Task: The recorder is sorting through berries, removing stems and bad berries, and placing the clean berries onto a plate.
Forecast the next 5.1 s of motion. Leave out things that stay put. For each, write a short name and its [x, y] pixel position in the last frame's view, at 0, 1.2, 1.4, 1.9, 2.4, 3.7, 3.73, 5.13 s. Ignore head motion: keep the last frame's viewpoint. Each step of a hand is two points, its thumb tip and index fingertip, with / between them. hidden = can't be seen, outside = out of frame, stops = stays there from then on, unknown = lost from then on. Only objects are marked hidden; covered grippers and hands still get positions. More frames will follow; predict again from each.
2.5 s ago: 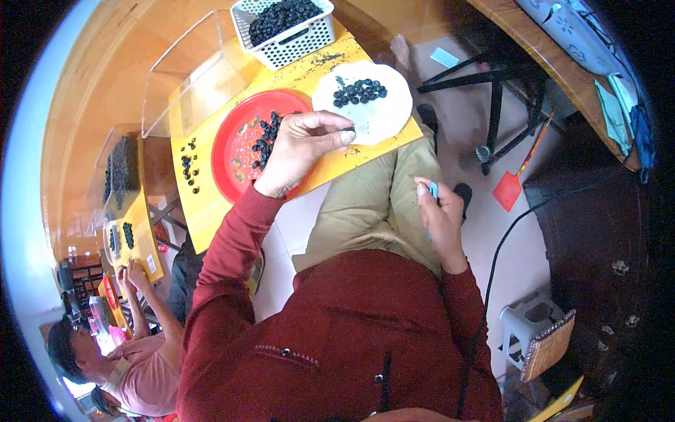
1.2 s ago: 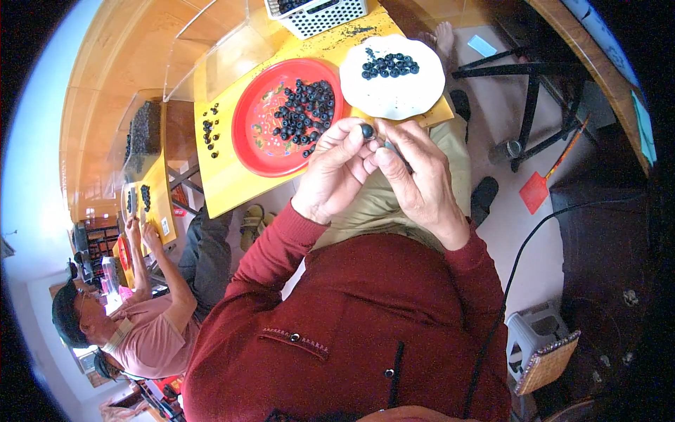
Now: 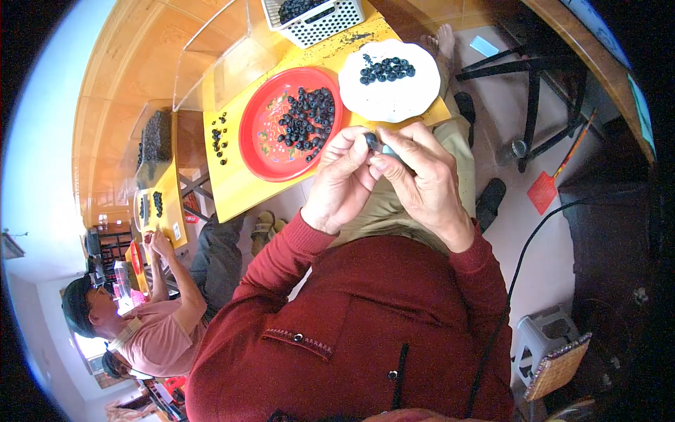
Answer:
small blue utility knife: [392, 154] [405, 151] [407, 143] [417, 150] [436, 165] [449, 167] [449, 167] [407, 142]
dark round berry: [370, 139] [380, 145] [377, 149] [328, 123] hidden hidden hidden hidden
dark round berry: hidden hidden hidden hidden hidden [372, 84] [373, 87] [381, 124]
left hand: [357, 142]/[367, 132] [365, 150]/[375, 139] [366, 148]/[376, 138] [323, 125]/[322, 119] [346, 93]/[343, 84] [361, 90]/[365, 80] [361, 91]/[365, 81] [367, 124]/[375, 113]
right hand: [377, 160]/[383, 131] [383, 151]/[386, 142] [390, 142]/[387, 146] [401, 148]/[397, 149] [420, 162]/[417, 158] [434, 162]/[428, 162] [433, 162]/[428, 162] [392, 141]/[396, 124]

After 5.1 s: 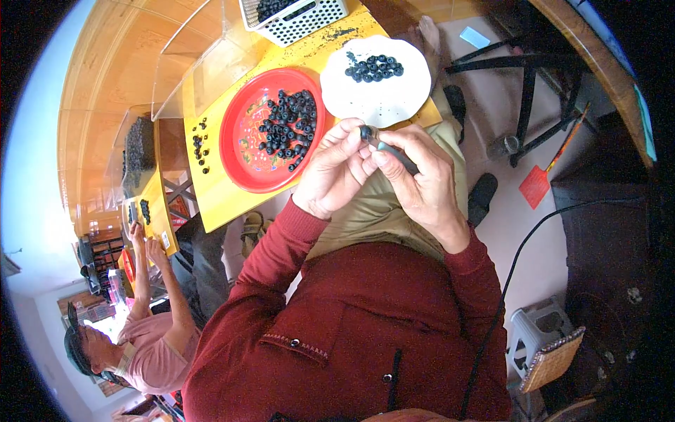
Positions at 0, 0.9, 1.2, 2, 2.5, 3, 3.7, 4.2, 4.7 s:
small blue utility knife: [394, 154] [419, 137] [407, 162] [405, 174] [427, 186] [440, 192] [444, 189] [445, 188] [433, 175]
dark round berry: [366, 133] [369, 147] [378, 152] [311, 139] hidden hidden hidden hidden hidden
dark round berry: hidden hidden hidden hidden hidden hidden hidden [369, 88] [359, 119]
left hand: [352, 133]/[360, 121] [353, 149]/[365, 141] [363, 152]/[373, 145] [310, 144]/[308, 140] [327, 111]/[325, 99] [374, 84]/[373, 72] [374, 89]/[376, 82] [366, 96]/[368, 84] [343, 125]/[351, 108]
right hand: [379, 154]/[383, 135] [411, 140]/[412, 128] [379, 160]/[384, 142] [381, 173]/[379, 173] [406, 181]/[401, 179] [419, 186]/[413, 184] [424, 183]/[419, 182] [425, 183]/[418, 182] [421, 172]/[417, 156]

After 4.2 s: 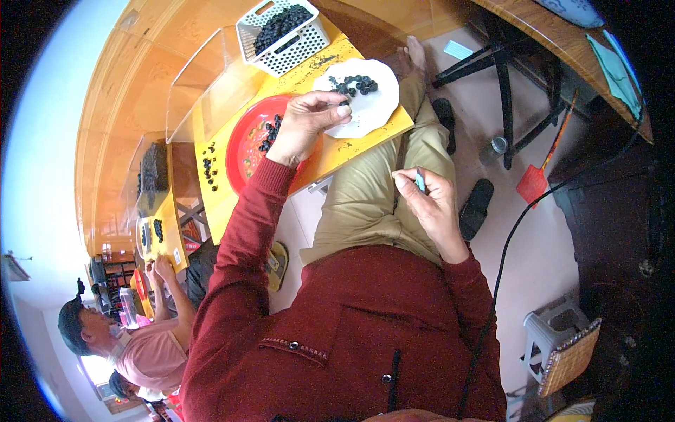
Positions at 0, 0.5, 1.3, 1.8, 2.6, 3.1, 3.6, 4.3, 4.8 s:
small blue utility knife: [421, 183] [406, 171] [374, 178] [370, 172] [373, 182] [385, 178] [395, 178] [391, 182] [399, 183]
dark round berry: [345, 103] [334, 128] [348, 157] [341, 165] [346, 165] [354, 169] [359, 179] [352, 182] [322, 158]
left hand: [343, 111]/[344, 100] [320, 135]/[327, 120] [335, 160]/[343, 154] [328, 168]/[338, 159] [336, 168]/[344, 162] [342, 172]/[347, 164] [349, 181]/[353, 174] [341, 184]/[349, 176] [317, 164]/[316, 157]
right hand: [400, 179]/[395, 181] [393, 168]/[391, 157] [358, 179]/[361, 160] [359, 178]/[361, 157] [360, 187]/[359, 164] [371, 180]/[372, 161] [369, 176]/[363, 172] [368, 182]/[356, 175] [376, 183]/[369, 175]

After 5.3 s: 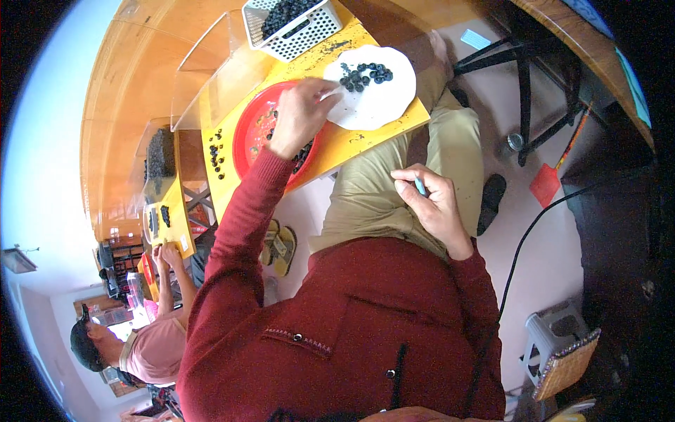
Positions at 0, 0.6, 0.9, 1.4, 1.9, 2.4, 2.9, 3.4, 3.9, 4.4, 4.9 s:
small blue utility knife: [421, 187] [431, 188] [432, 188] [437, 187] [441, 171] [411, 161] [398, 175] [403, 174] [405, 177] [408, 185] [414, 188]
dark round berry: hidden hidden hidden hidden [358, 112] [364, 143] [368, 151] [373, 149] [375, 153] [378, 162] [382, 165]
left hand: [335, 99]/[334, 88] [373, 83]/[372, 76] [377, 90]/[378, 80] [378, 91]/[383, 77] [355, 120]/[356, 103] [353, 149]/[358, 135] [355, 153]/[367, 143] [362, 153]/[371, 142] [365, 159]/[373, 148] [368, 166]/[375, 156] [373, 168]/[380, 158]
right hand: [401, 186]/[395, 179] [411, 187]/[407, 180] [412, 185]/[407, 179] [416, 186]/[411, 179] [422, 165]/[418, 156] [399, 159]/[397, 139] [377, 176]/[384, 159] [382, 174]/[389, 155] [386, 176]/[393, 155] [387, 188]/[394, 165] [391, 191]/[400, 170]

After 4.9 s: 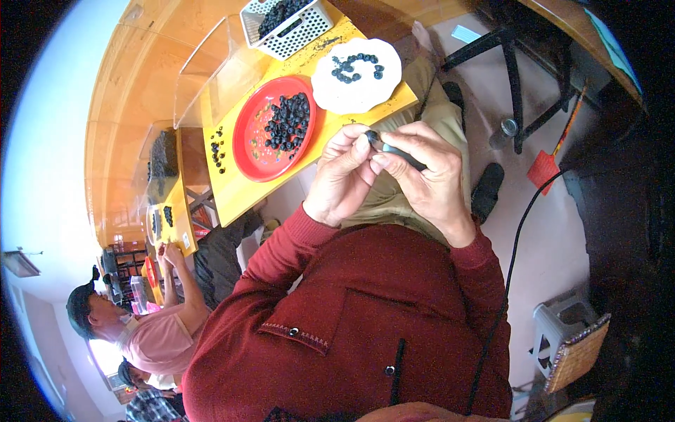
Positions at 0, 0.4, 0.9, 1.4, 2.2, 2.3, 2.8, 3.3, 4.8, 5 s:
small blue utility knife: [401, 155] [403, 152] [409, 148] [413, 154] [427, 167] [429, 167] [429, 164] [426, 165] [363, 155] [360, 155]
dark round berry: [370, 137] [373, 134] [374, 139] [321, 131] hidden hidden hidden hidden hidden hidden
dark round berry: hidden hidden hidden hidden hidden hidden [348, 80] [337, 97] [340, 142] [338, 144]
left hand: [361, 141]/[368, 131] [361, 138]/[368, 128] [363, 146]/[369, 135] [317, 136]/[315, 129] [354, 85]/[356, 76] [356, 83]/[361, 73] [344, 89]/[349, 77] [325, 102]/[329, 90] [331, 146]/[333, 134] [330, 149]/[332, 136]
right hand: [379, 159]/[386, 139] [383, 151]/[390, 135] [376, 146]/[380, 134] [386, 149]/[384, 144] [404, 162]/[402, 160] [405, 161]/[403, 160] [407, 158]/[404, 158] [403, 162]/[402, 159] [344, 157]/[350, 145] [341, 158]/[347, 144]

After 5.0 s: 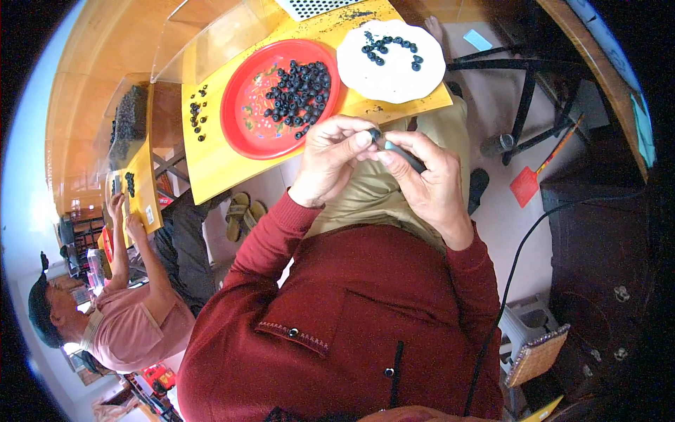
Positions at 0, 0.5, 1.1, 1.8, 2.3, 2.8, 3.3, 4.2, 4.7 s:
small blue utility knife: [404, 155] [391, 135] [378, 141] [398, 68] [422, 76] [410, 104] [391, 117] [402, 142] [412, 140]
dark round berry: [373, 135] [355, 140] [349, 157] hidden hidden hidden hidden hidden hidden
dark round berry: [416, 66] [416, 66] [416, 66] hidden hidden hidden [364, 134] [359, 140] [366, 131]
left hand: [362, 138]/[367, 124] [348, 144]/[352, 134] [344, 157]/[336, 148] [333, 160]/[324, 158] [361, 177]/[348, 174] [357, 149]/[349, 127] [365, 148]/[358, 126] [352, 149]/[345, 133] [353, 133]/[359, 120]
right hand: [383, 154]/[388, 139] [383, 144]/[384, 133] [352, 148]/[348, 148] [375, 71]/[381, 56] [418, 77]/[424, 71] [374, 111]/[382, 100] [357, 118]/[365, 124] [368, 135]/[364, 129] [386, 141]/[388, 122]

